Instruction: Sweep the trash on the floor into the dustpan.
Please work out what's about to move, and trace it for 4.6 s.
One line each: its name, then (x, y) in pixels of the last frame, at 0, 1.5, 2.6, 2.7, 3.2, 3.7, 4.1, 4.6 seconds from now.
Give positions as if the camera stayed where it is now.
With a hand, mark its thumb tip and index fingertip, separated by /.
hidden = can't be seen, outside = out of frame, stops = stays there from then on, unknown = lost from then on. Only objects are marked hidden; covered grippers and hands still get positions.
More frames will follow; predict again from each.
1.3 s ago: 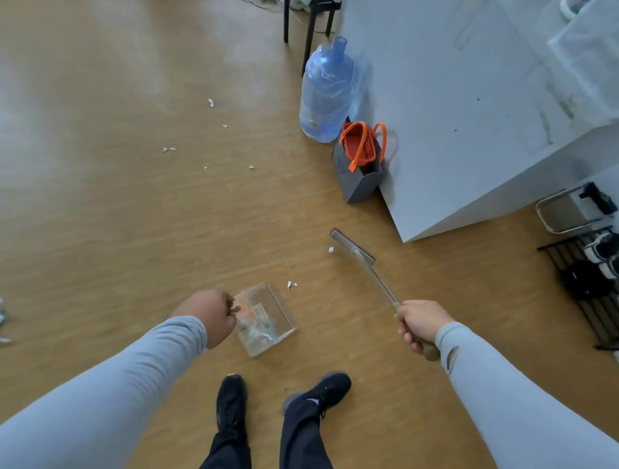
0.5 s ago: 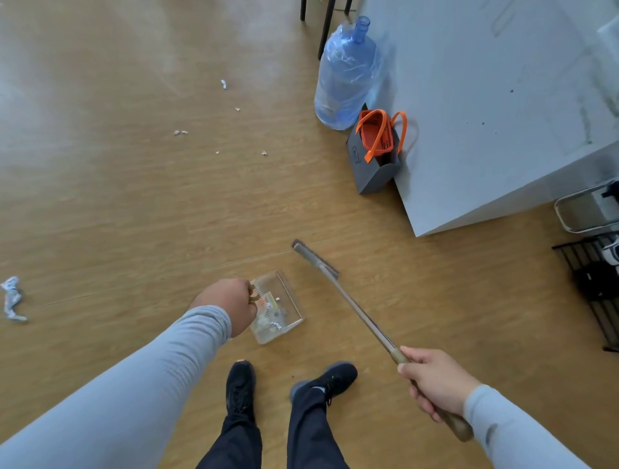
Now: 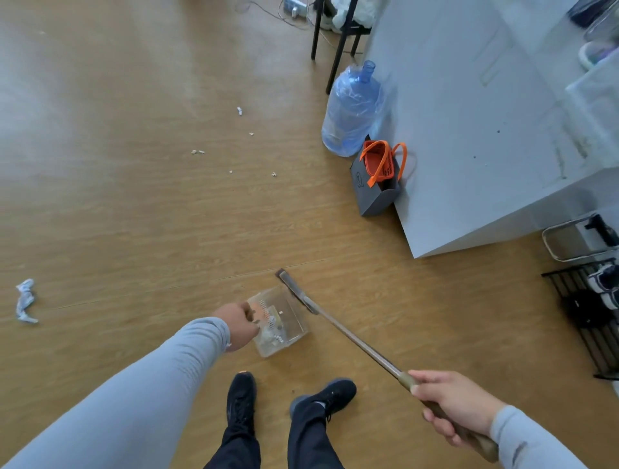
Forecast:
long-handled broom: (356, 338) (298, 197) (275, 100) (268, 107) (251, 99) (198, 91) (211, 83) (194, 77)
clear long-handled dustpan: (277, 321) (183, 214) (190, 92) (190, 91) (171, 84) (144, 77) (142, 72) (136, 66)
small white paper scrap: (275, 174) (275, 174) (275, 174) (275, 174) (275, 174) (155, 71) hidden hidden
left hand: (252, 327)/(251, 322) (113, 205)/(114, 202) (153, 86)/(155, 89) (156, 88)/(158, 89) (144, 78)/(149, 84) (125, 71)/(133, 79) (114, 65)/(125, 73) (119, 60)/(126, 68)
right hand: (416, 395)/(406, 375) (330, 229)/(333, 241) (285, 118)/(283, 124) (278, 124)/(278, 131) (255, 111)/(264, 119) (215, 98)/(217, 104) (215, 94)/(221, 103) (208, 81)/(221, 91)

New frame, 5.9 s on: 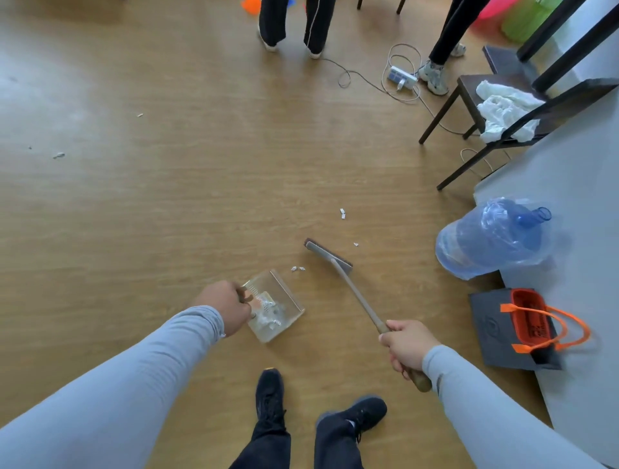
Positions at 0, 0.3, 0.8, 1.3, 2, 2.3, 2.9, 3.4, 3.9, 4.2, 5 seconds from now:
long-handled broom: (360, 298) (334, 312) (328, 324) (424, 299) (462, 228) (450, 241) (456, 231) (466, 197) (419, 192) (441, 202) (467, 208)
clear long-handled dustpan: (271, 307) (267, 302) (262, 306) (297, 294) (389, 216) (385, 210) (377, 202) (365, 188) (362, 185) (361, 184) (366, 193)
left hand: (243, 304)/(246, 299) (239, 290)/(241, 289) (238, 289)/(240, 287) (266, 280)/(265, 275) (366, 202)/(360, 201) (362, 197)/(356, 197) (362, 194)/(355, 193) (345, 178)/(339, 178) (342, 174)/(337, 174) (344, 174)/(338, 175) (339, 182)/(335, 184)
right hand: (387, 338)/(383, 320) (370, 351)/(366, 331) (366, 359)/(363, 340) (464, 358)/(459, 339) (481, 258)/(469, 254) (497, 271)/(484, 265) (521, 250)/(506, 251) (533, 218)/(515, 221) (447, 215)/(435, 213) (498, 224)/(484, 219) (493, 235)/(484, 238)

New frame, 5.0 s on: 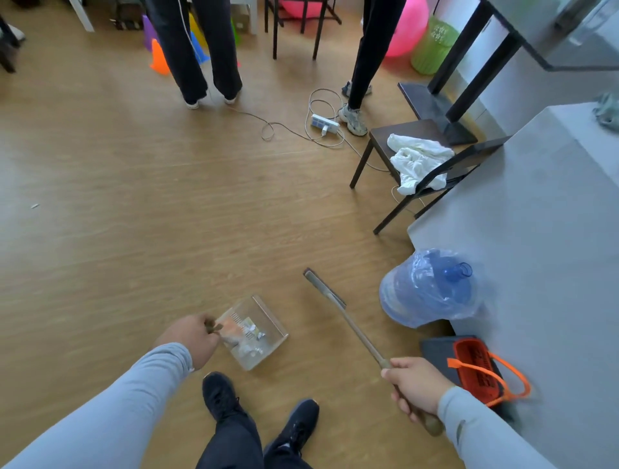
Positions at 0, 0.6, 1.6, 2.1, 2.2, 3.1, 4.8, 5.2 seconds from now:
long-handled broom: (362, 335) (316, 305) (228, 168) (153, 153) (132, 146) (0, 82) outside outside
clear long-handled dustpan: (251, 333) (184, 309) (39, 199) outside outside outside outside outside
left hand: (213, 334)/(214, 327) (111, 319)/(116, 307) outside outside outside outside outside outside
right hand: (386, 377)/(384, 368) (343, 324)/(346, 336) (251, 175)/(254, 179) (168, 161)/(165, 163) (155, 151)/(154, 155) outside outside outside

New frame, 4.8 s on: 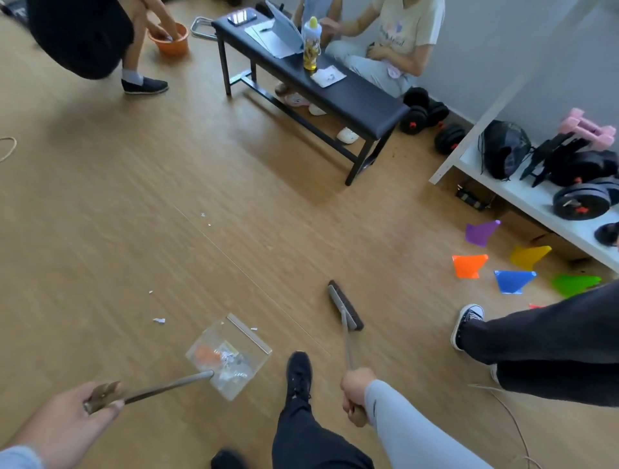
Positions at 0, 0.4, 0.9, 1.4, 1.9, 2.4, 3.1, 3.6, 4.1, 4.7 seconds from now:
long-handled broom: (347, 340) (338, 384) (408, 288) (336, 283) (303, 362) (259, 334) (271, 351) (264, 363) (253, 376) (265, 245)
clear long-handled dustpan: (228, 356) (186, 390) (232, 334) (222, 348) (181, 418) (191, 411) (179, 412) (168, 417) (168, 417) (179, 334)
left hand: (117, 423)/(107, 411) (89, 458)/(85, 447) (136, 416)/(135, 402) (142, 429)/(142, 415) outside (151, 451)/(151, 442) (146, 435)/(148, 433) (140, 430)/(145, 432) (139, 445)/(144, 434) (129, 374)/(129, 374)
right hand: (357, 393)/(348, 397) (389, 438)/(383, 422) (418, 316)/(417, 311) (350, 325)/(346, 326) (351, 400)/(340, 394) (307, 363)/(297, 349) (309, 394)/(302, 386) (318, 394)/(308, 384) (321, 394)/(314, 393) (308, 257)/(304, 262)

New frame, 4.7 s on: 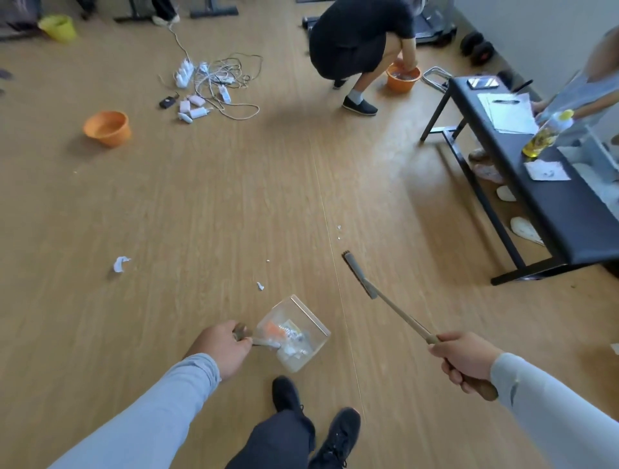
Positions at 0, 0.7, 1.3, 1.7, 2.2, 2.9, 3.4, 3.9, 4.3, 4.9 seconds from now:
long-handled broom: (401, 312) (406, 232) (451, 175) (409, 170) (384, 202) (392, 197) (394, 199) (395, 175) (353, 194) (297, 216)
clear long-handled dustpan: (292, 334) (311, 252) (355, 204) (349, 197) (342, 200) (344, 210) (347, 208) (343, 220) (301, 252) (227, 291)
left hand: (247, 337)/(247, 336) (285, 264)/(284, 268) (335, 219)/(333, 219) (329, 206)/(329, 207) (333, 208)/(332, 207) (330, 210)/(329, 212) (334, 210)/(334, 214) (322, 239)/(313, 243) (274, 277)/(264, 282) (212, 309)/(210, 311)
right hand: (438, 354)/(430, 355) (440, 258)/(437, 261) (456, 181)/(452, 180) (415, 188)/(414, 194) (431, 213)/(417, 216) (448, 188)/(434, 192) (437, 202)/(425, 207) (437, 179)/(427, 182) (385, 192)/(392, 196) (328, 213)/(333, 221)

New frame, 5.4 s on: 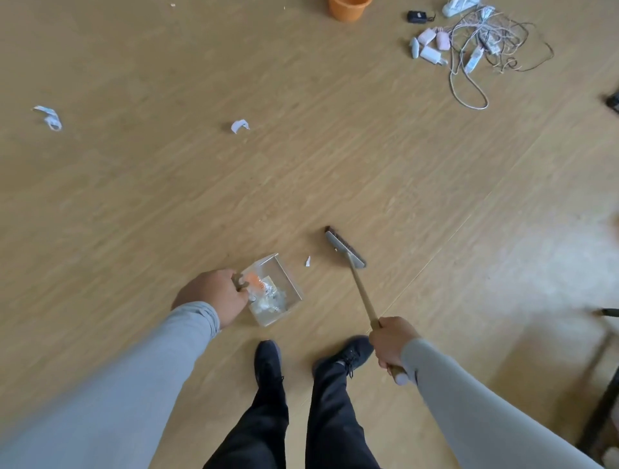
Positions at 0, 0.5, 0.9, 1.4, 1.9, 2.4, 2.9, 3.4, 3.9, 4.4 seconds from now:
long-handled broom: (362, 289) (362, 290) (342, 310) (333, 327) (381, 310) (319, 333) (330, 306) (316, 313) (339, 197) (337, 105)
clear long-handled dustpan: (270, 290) (264, 291) (264, 296) (260, 297) (247, 311) (237, 314) (229, 313) (211, 324) (173, 239) (178, 133)
left hand: (243, 284)/(235, 291) (245, 281)/(236, 287) (243, 287)/(236, 291) (241, 290)/(235, 291) (213, 309)/(206, 310) (211, 312)/(206, 310) (190, 325)/(186, 322) (159, 319)/(160, 320) (101, 244)/(103, 246) (95, 136)/(89, 142)
right hand: (378, 338)/(374, 340) (403, 339)/(390, 320) (411, 354)/(393, 333) (400, 374)/(383, 357) (400, 373)/(398, 367) (382, 391)/(367, 374) (351, 359)/(346, 361) (385, 365)/(373, 358) (374, 239)/(371, 245) (392, 134)/(392, 141)

